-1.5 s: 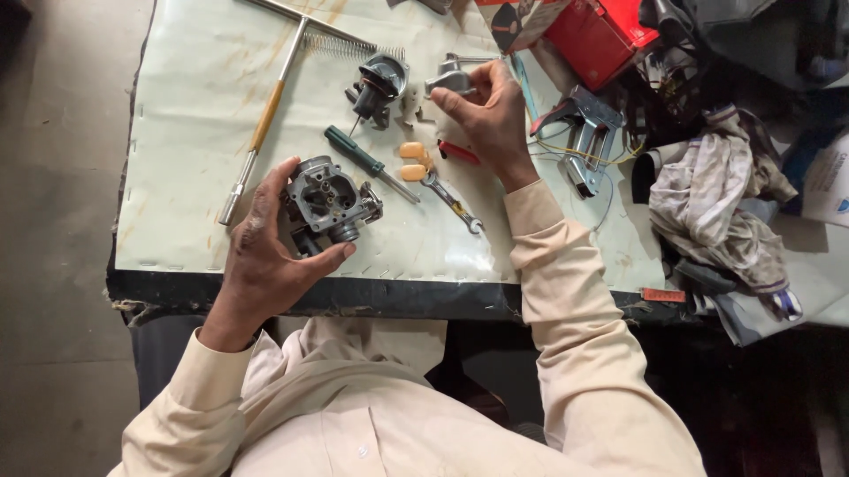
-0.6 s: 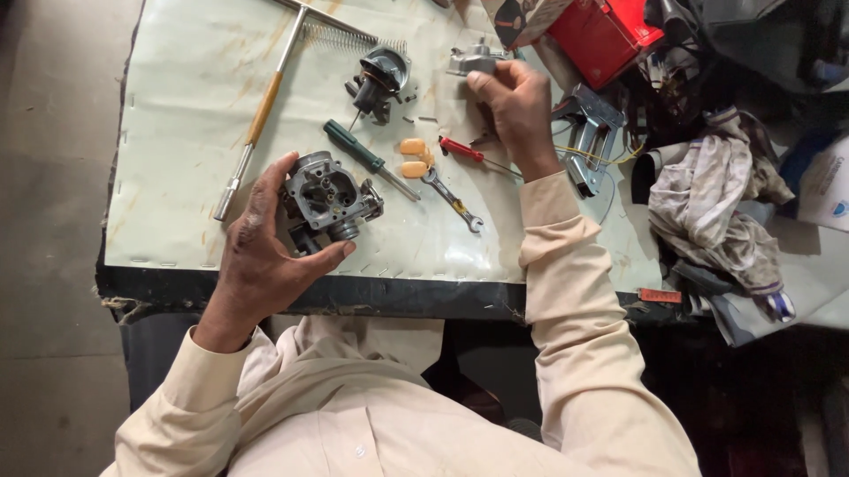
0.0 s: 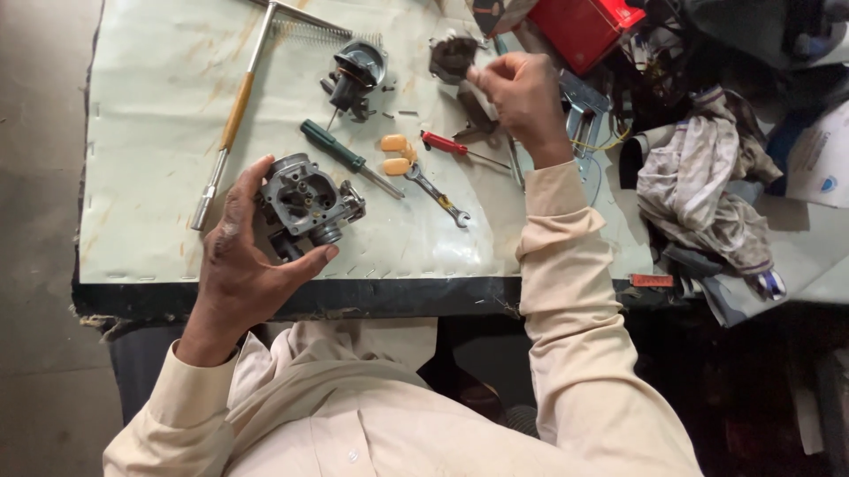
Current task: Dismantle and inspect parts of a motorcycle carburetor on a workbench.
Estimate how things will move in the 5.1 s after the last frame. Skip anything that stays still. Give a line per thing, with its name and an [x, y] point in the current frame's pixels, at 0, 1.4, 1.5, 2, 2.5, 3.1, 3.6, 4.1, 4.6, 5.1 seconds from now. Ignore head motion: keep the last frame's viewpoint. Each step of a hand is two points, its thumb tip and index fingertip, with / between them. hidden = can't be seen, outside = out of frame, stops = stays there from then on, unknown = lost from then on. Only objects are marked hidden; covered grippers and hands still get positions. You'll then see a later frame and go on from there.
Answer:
tiny metal float needle valve: [389, 115] [404, 103] [401, 112] [420, 111] [436, 110] stops
right hand: [471, 71]/[478, 79] [409, 106]/[404, 90] [415, 120]/[402, 108] [550, 234]/[529, 265] [447, 115]/[442, 103] [444, 111]/[438, 104] [450, 103]/[435, 109] [446, 108]/[437, 103] [445, 115]/[436, 102] [611, 435]/[575, 440]

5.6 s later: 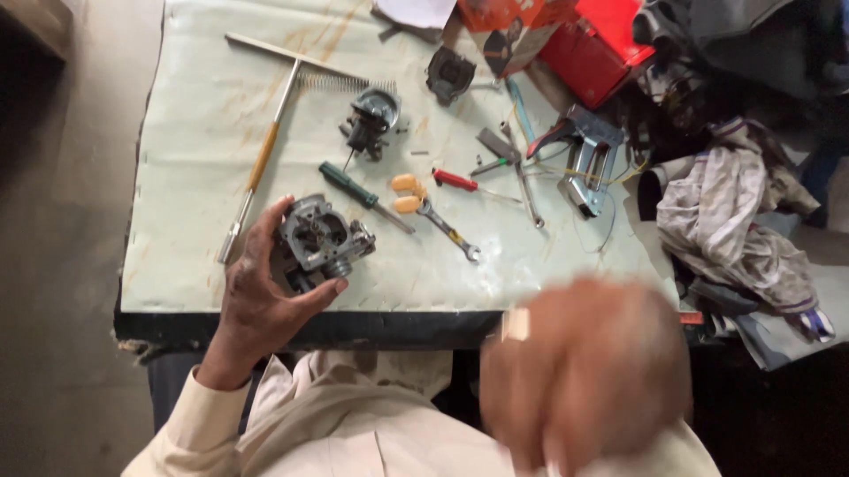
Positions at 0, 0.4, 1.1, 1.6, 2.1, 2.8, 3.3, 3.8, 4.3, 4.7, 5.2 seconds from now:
orange plastic twin float: [407, 193] [407, 193] [410, 195] [436, 155] [428, 140] [445, 147] stops
left hand: [341, 286]/[287, 199] [338, 289]/[277, 207] [397, 220]/[379, 192] [425, 181]/[428, 130] [419, 162]/[430, 101] [436, 172]/[448, 113] [442, 176]/[448, 119] [439, 171]/[450, 118] [432, 162]/[455, 117] [433, 178]/[457, 125] [442, 173]/[454, 120]
right hand: [585, 440]/[569, 462] [467, 149]/[452, 144] [471, 136]/[460, 129] [463, 144]/[466, 136] [463, 146]/[458, 142] [460, 143]/[456, 141] [453, 139]/[450, 140] [452, 142]/[450, 144] [463, 140]/[445, 131] [463, 140]/[446, 134] [450, 146]/[447, 147]

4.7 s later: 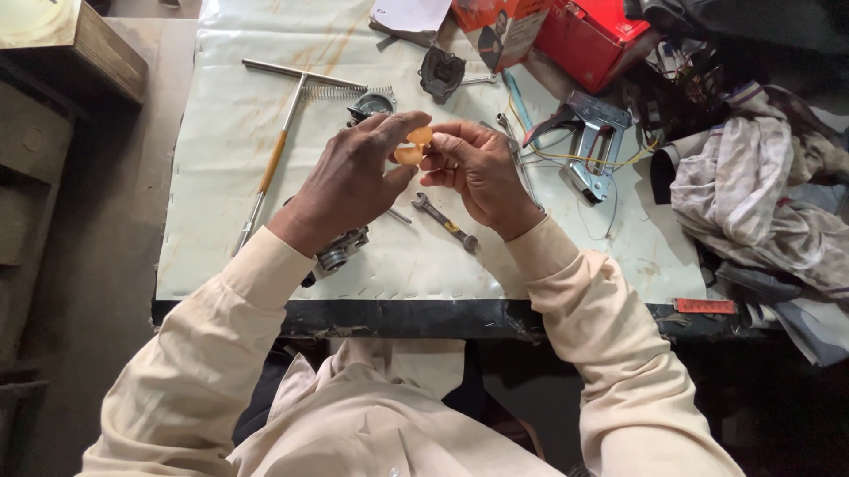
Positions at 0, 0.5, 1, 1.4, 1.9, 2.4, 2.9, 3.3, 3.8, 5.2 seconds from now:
orange plastic twin float: [414, 144] [413, 142] [412, 142] [412, 143] [426, 148] [432, 148] [429, 150] [416, 161] [407, 167] [406, 159]
left hand: [410, 170]/[424, 117] [417, 164]/[420, 112] [420, 166]/[418, 110] [419, 170]/[418, 112] [427, 176]/[417, 96] [420, 178]/[422, 114] [423, 183]/[422, 114] [422, 187]/[424, 125] [400, 147]/[414, 137] [400, 134]/[411, 154]
right hand: [442, 134]/[428, 132] [429, 141]/[428, 143] [427, 142]/[430, 143] [424, 144]/[428, 139] [432, 137]/[433, 137] [437, 149]/[419, 145] [439, 153]/[420, 153] [420, 159]/[415, 158] [416, 159]/[425, 152] [424, 162]/[428, 157]

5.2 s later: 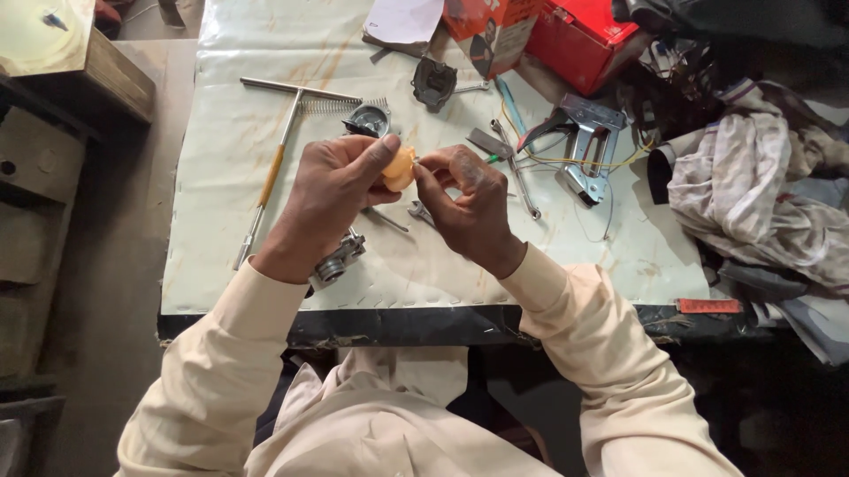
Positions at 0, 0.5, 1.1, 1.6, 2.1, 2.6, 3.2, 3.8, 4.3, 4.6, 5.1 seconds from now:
grey metal carburetor body: [334, 257] [334, 257] [334, 257] [334, 257] [334, 257] [334, 257] [334, 257] [334, 257] [334, 257] [334, 257] [297, 262]
orange plastic twin float: [399, 167] [400, 182] [414, 190] [419, 194] [424, 196] [427, 192] hidden hidden [438, 162] [437, 170] [409, 183]
tiny metal float needle valve: [415, 159] [434, 146] hidden hidden hidden hidden hidden hidden hidden hidden hidden
left hand: [392, 143]/[405, 161] [368, 155]/[409, 171] [383, 171]/[416, 181] [393, 173]/[423, 182] [402, 174]/[426, 187] [417, 171]/[429, 184] [439, 160]/[403, 143] [434, 155]/[428, 172] [426, 157]/[417, 167] [307, 186]/[309, 174] [342, 281]/[288, 227]
right hand: [417, 170]/[421, 164] [439, 156]/[444, 149] [429, 185]/[434, 179] [428, 187]/[430, 183] [429, 184]/[434, 182] [433, 181]/[439, 181] [433, 188]/[429, 163] [412, 200]/[419, 157] [415, 191]/[427, 143] [432, 186]/[434, 141] [408, 197]/[412, 158]

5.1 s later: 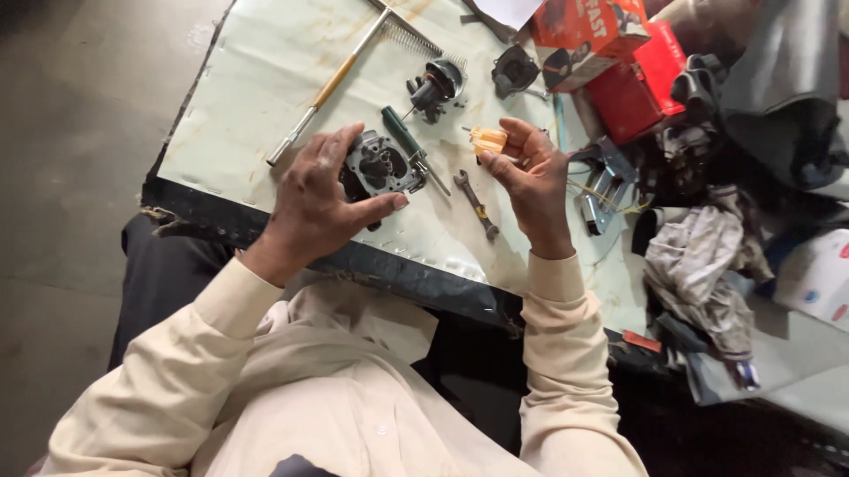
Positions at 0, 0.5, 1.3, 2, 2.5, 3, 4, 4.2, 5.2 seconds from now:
grey metal carburetor body: [381, 170] [350, 171] [344, 170] [344, 179] [347, 181] [348, 181] [352, 185] stops
orange plastic twin float: [488, 142] [463, 137] [394, 154] [379, 158] stops
left hand: [403, 208]/[360, 127] [374, 208]/[333, 127] [386, 211]/[342, 127] [384, 243]/[349, 125] [386, 243]/[355, 130] [387, 240]/[359, 134] [384, 233]/[360, 137] [385, 235]/[360, 137] [390, 240]/[358, 133]
right hand: [485, 155]/[499, 121] [467, 152]/[475, 121] [390, 177]/[408, 141] [370, 184]/[391, 147] [369, 184]/[389, 145] [369, 185]/[388, 147] [369, 188]/[386, 150] [369, 189]/[380, 150] [372, 188]/[382, 142]

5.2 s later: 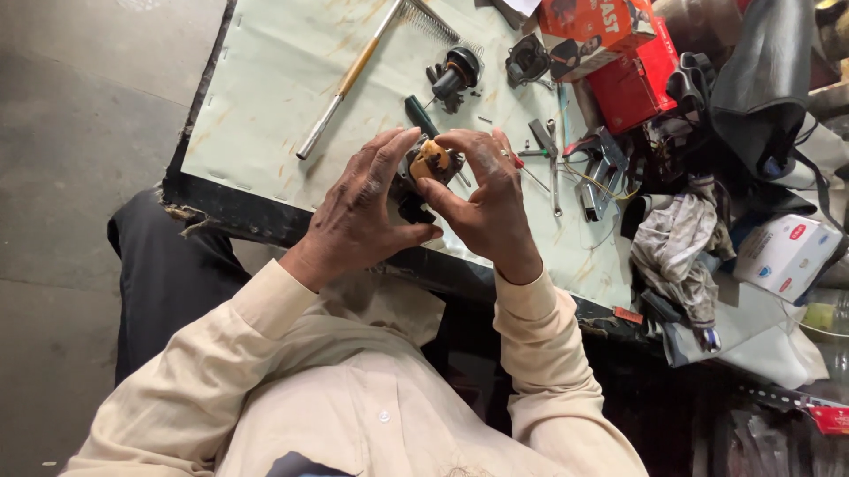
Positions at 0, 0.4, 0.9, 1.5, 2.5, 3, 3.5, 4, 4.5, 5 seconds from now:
grey metal carburetor body: [418, 182] [415, 182] [414, 182] [415, 184] [474, 195] [518, 211] [518, 211] [518, 211] [518, 211] hidden
orange plastic twin float: [432, 162] [433, 161] [433, 161] [435, 160] [497, 118] [516, 118] [531, 119] [532, 124] [529, 128] [520, 132]
left hand: [433, 236]/[415, 130] [434, 236]/[415, 131] [434, 237]/[414, 128] [434, 238]/[414, 126] [433, 168]/[440, 151] [434, 164]/[436, 156] [522, 123]/[539, 93] [532, 116]/[581, 32] [528, 118]/[582, 20] [515, 127]/[554, 42]
right hand: [423, 186]/[438, 141] [427, 183]/[434, 141] [424, 187]/[434, 143] [425, 183]/[436, 137] [525, 119]/[506, 96] [547, 120]/[520, 97] [567, 120]/[535, 97] [561, 124]/[528, 101] [554, 130]/[532, 106] [540, 136]/[522, 113]

